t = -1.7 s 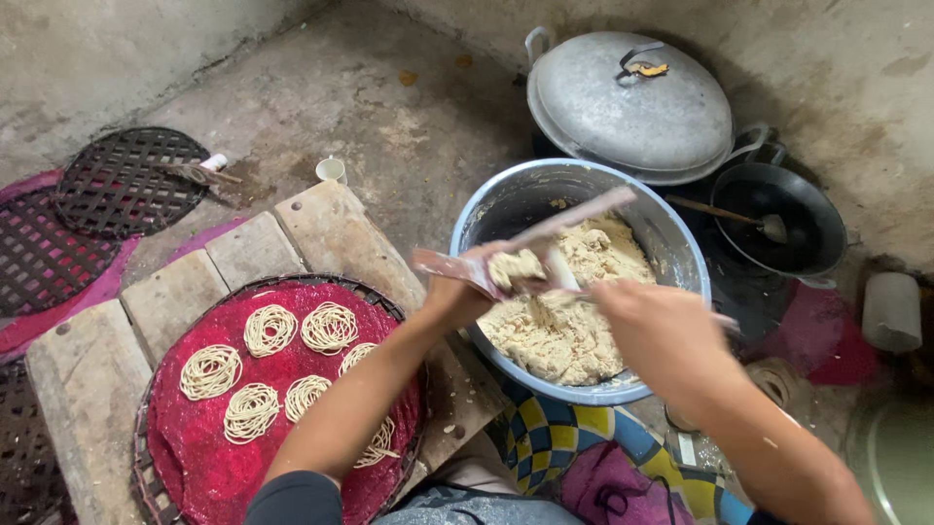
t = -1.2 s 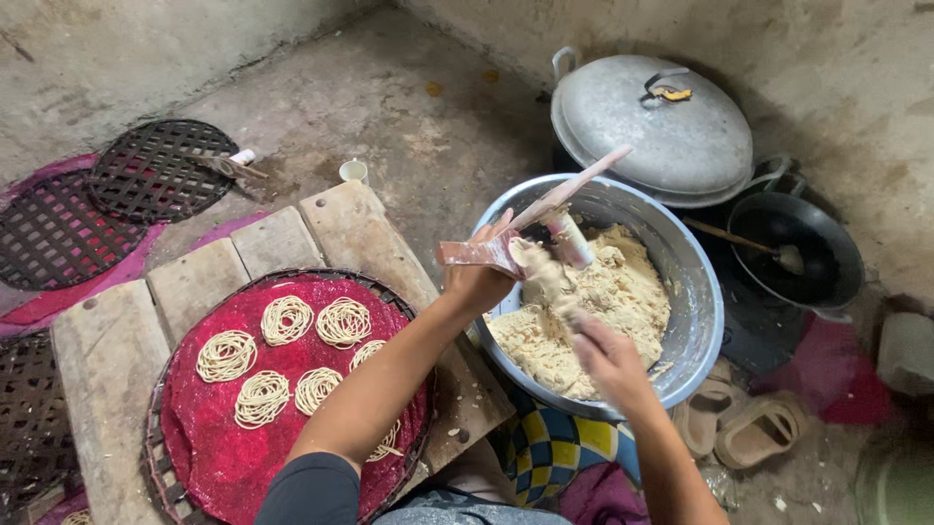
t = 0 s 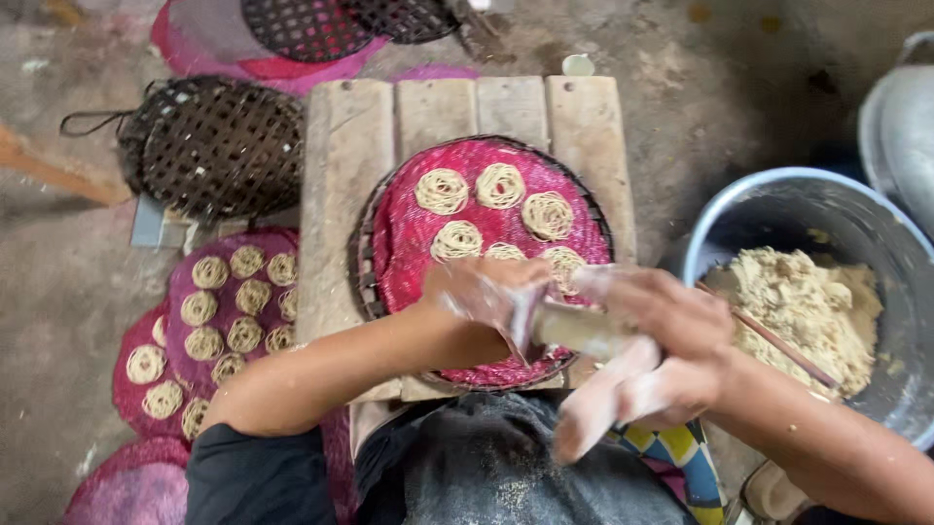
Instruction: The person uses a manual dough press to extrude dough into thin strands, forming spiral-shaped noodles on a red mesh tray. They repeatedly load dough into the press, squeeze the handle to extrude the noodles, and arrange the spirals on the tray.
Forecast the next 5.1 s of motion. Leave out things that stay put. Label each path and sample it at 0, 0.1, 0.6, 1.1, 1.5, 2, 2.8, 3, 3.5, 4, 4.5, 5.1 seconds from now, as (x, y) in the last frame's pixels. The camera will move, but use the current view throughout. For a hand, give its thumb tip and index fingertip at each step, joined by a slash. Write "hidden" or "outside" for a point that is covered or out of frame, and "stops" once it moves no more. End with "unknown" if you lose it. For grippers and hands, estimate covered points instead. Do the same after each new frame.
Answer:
wooden dough press: (552, 324) (536, 325) (552, 257) (479, 259) (474, 252) (474, 239) (529, 252) (526, 307) (516, 310) (523, 299) (538, 284) (624, 270)
left hand: (546, 343)/(552, 298) (529, 344)/(531, 300) (364, 322)/(438, 209) (321, 208)/(343, 203) (329, 200)/(352, 200) (323, 189)/(350, 183) (373, 265)/(396, 228) (347, 247)/(408, 229) (363, 251)/(401, 265) (367, 245)/(407, 259) (441, 260)/(477, 267) (456, 345)/(477, 308)
right hand: (578, 388)/(599, 370) (548, 402)/(557, 385) (624, 265)/(587, 293) (529, 276)/(545, 276) (513, 261)/(541, 295) (510, 254)/(524, 257) (568, 269)/(574, 268) (584, 316)/(574, 355) (563, 324)/(594, 368) (565, 317)/(596, 346) (574, 311)/(571, 297) (656, 337)/(612, 318)

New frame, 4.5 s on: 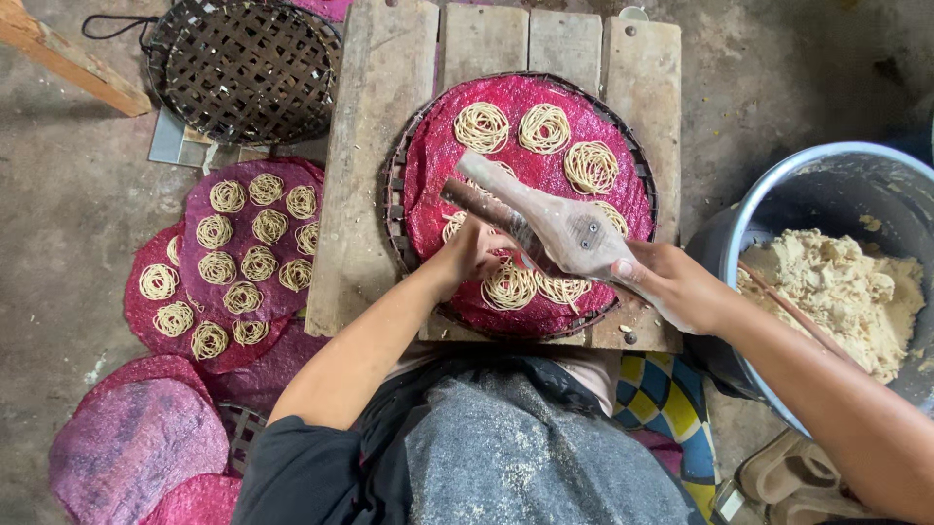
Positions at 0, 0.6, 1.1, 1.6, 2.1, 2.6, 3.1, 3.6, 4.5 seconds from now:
wooden dough press: (572, 238) (668, 232) (768, 265) (835, 280) (836, 290) (841, 146) (612, 58) (627, 50) (627, 50)
left hand: (478, 195)/(510, 212) (483, 286)/(510, 250) (492, 276)/(518, 247) (477, 254)/(490, 229) (155, 370)/(106, 377) (391, 204)/(383, 187) (407, 200)/(398, 197) (419, 193)/(409, 188) (425, 196)/(412, 177)
right hand: (613, 264)/(607, 253) (701, 297)/(648, 279) (778, 326)/(713, 281) (843, 337)/(789, 272) (877, 324)/(845, 267) (792, 205)/(782, 178) (620, 94)/(670, 34) (650, 181)/(654, 174) (649, 181)/(655, 175)

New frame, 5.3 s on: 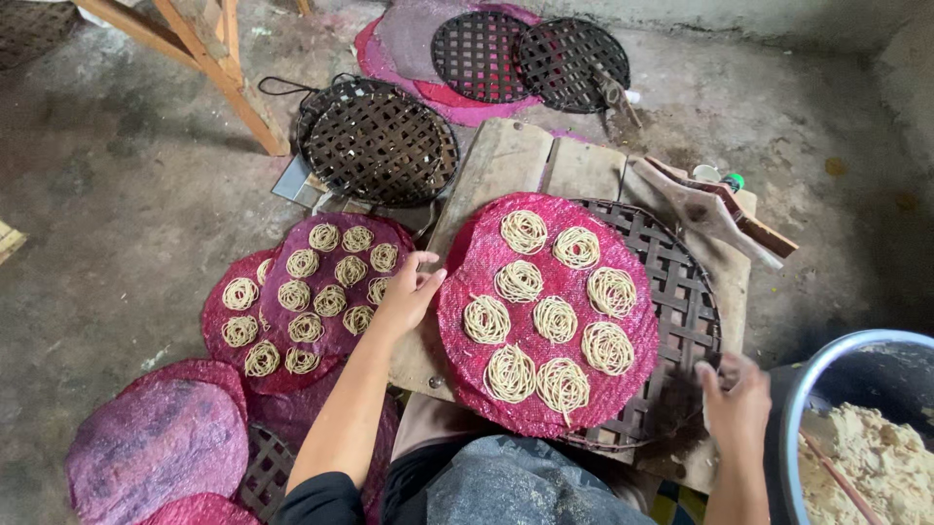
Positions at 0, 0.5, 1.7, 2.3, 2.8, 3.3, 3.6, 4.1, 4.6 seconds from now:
red mesh sheet with noodle spirals: (546, 314) (537, 307) (204, 255) (157, 252) (177, 255) stops
round woven bamboo tray: (591, 324) (585, 324) (257, 253) (191, 216) (278, 145) (576, 295) (571, 302) (577, 302) (579, 299)
left hand: (447, 273)/(438, 259) (424, 239)/(432, 235) (243, 320)/(207, 316) (203, 242)/(209, 234) (280, 244)/(284, 235) (472, 341)/(467, 301) (470, 330)/(464, 294) (467, 355)/(459, 325) (469, 351)/(464, 322)
right hand: (700, 363)/(730, 351) (708, 363)/(707, 341) (570, 293)/(581, 263) (640, 280)/(659, 259) (640, 298)/(654, 279) (680, 362)/(690, 343) (666, 366)/(672, 343) (669, 366)/(681, 339) (654, 357)/(685, 322)

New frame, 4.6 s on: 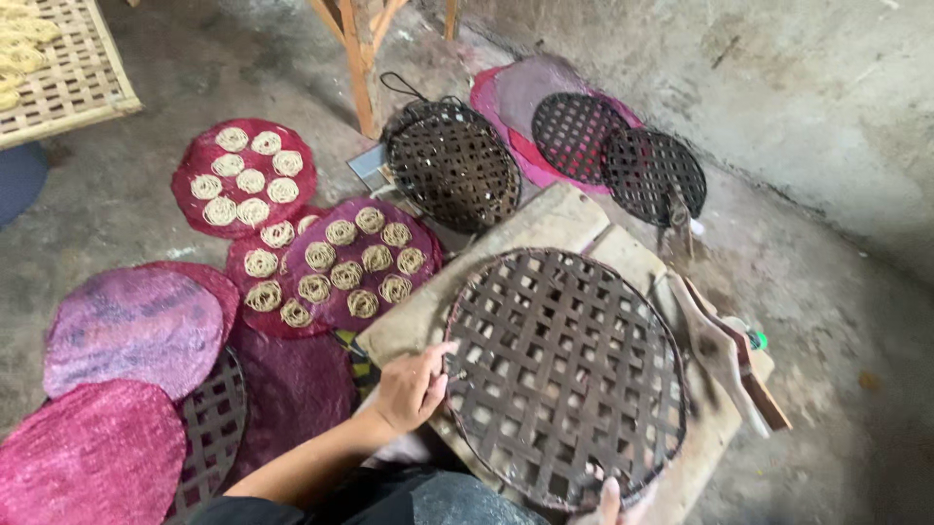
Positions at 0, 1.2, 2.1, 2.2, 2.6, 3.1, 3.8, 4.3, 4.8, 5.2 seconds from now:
wooden dough press: (722, 347) (722, 347) (722, 347) (715, 349) (721, 354) (788, 356) (720, 382) (719, 402) (542, 367) (538, 332)
round woven bamboo tray: (563, 378) (563, 362) (570, 357) stops
purple mesh sheet: (133, 330) hidden (569, 300) (562, 323) (572, 345) (516, 284) (313, 359) (309, 339) stops
red mesh sheet: (200, 279) hidden (554, 305) (550, 324) (558, 348) (566, 350) (566, 350) (566, 343) (574, 344) (574, 344)
left hand: (444, 372)/(452, 345) (251, 287)/(205, 266) (595, 394)/(615, 385) (578, 414)/(602, 408) (592, 458)/(603, 455) (451, 254)/(458, 243) (270, 342)/(265, 334) (517, 391)/(542, 346) (483, 234)/(547, 253) (452, 220)/(484, 248)
right hand: (608, 466)/(652, 448) (620, 474)/(668, 472) (723, 405)/(808, 390) (715, 416)/(798, 385) (716, 401)/(772, 375) (725, 393)/(766, 389) (637, 419)/(677, 396) (631, 434)/(666, 412) (584, 408)/(549, 453) (564, 355)/(572, 408)

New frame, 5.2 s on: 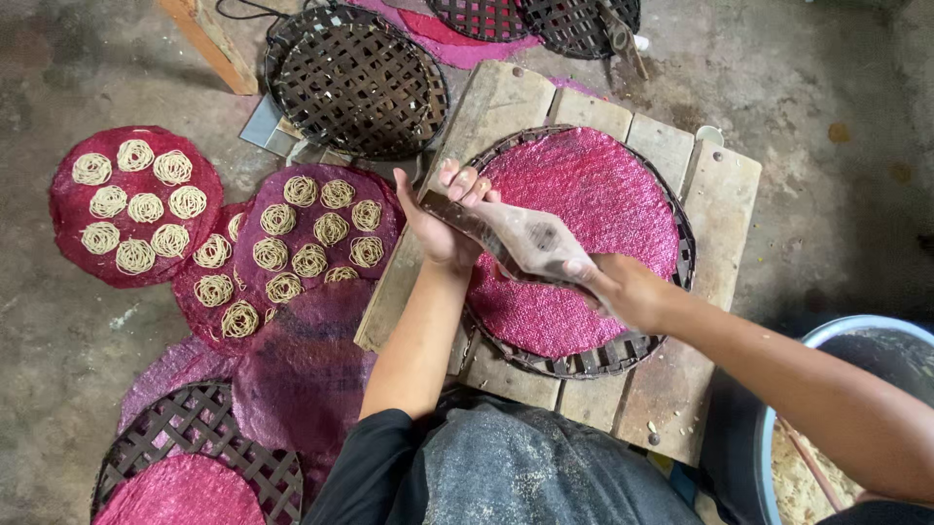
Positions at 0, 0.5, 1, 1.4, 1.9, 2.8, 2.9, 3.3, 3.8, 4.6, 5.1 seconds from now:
wooden dough press: (531, 242) (529, 230) (540, 223) (554, 220) (614, 202) (610, 390) (630, 400) (567, 261) (617, 288) (567, 267) (573, 268)
left hand: (391, 170)/(442, 187) (395, 159)/(443, 182) (424, 155)/(461, 172) (491, 199)/(522, 219) (501, 264)/(519, 236) (602, 391)/(646, 353) (602, 430)/(656, 396) (561, 309)/(560, 301) (604, 326)/(615, 323) (582, 316)/(588, 309) (595, 315)/(600, 301)
right hand: (570, 260)/(596, 305) (569, 256)/(593, 288) (579, 246)/(607, 281) (589, 243)/(605, 268) (646, 242)/(618, 251) (703, 431)/(718, 347) (738, 471)/(694, 378) (751, 463)/(773, 432) (723, 333)/(773, 278) (747, 303)/(754, 287) (703, 296)/(721, 279)

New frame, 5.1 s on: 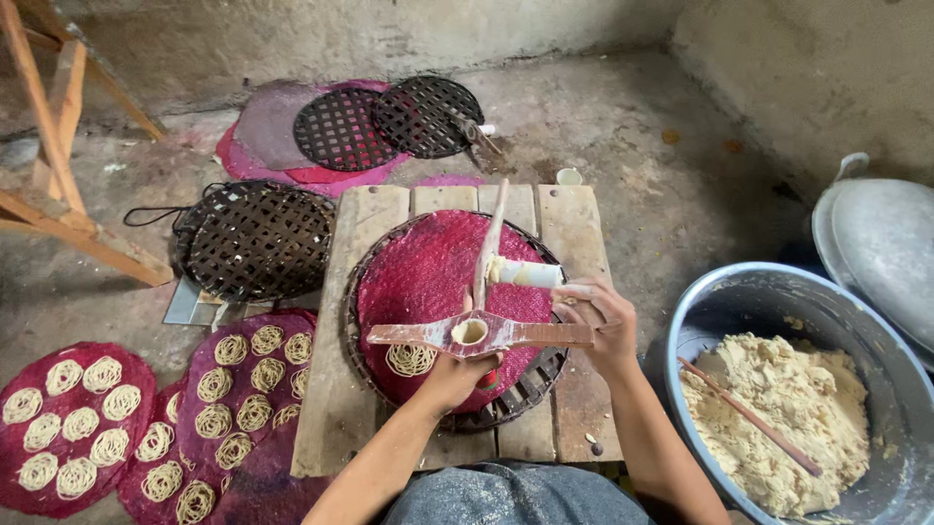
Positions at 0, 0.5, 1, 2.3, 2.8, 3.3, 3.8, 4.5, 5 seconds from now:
wooden dough press: (473, 324) (509, 329) (413, 288) (647, 323) (724, 331) (723, 298) (724, 341) (713, 311) (715, 294)
wooden dough spatula: (750, 416) (750, 416) (750, 416) (734, 389) (737, 409) (786, 427) (809, 386) (882, 376) (858, 368)
left hand: (498, 357)/(500, 344) (527, 363)/(498, 294) (446, 304)/(444, 296) (656, 361)/(667, 344) (743, 345)/(738, 294) (734, 316)/(740, 275) (748, 376)/(759, 347) (736, 338)/(767, 300) (731, 317)/(750, 281)
right hand: (553, 307)/(556, 288) (546, 284)/(539, 264) (518, 352)/(512, 333) (753, 417)/(759, 414) (745, 437)/(734, 433) (803, 452)/(780, 440) (800, 384)/(789, 354) (915, 418)/(899, 408) (864, 394)/(859, 387)

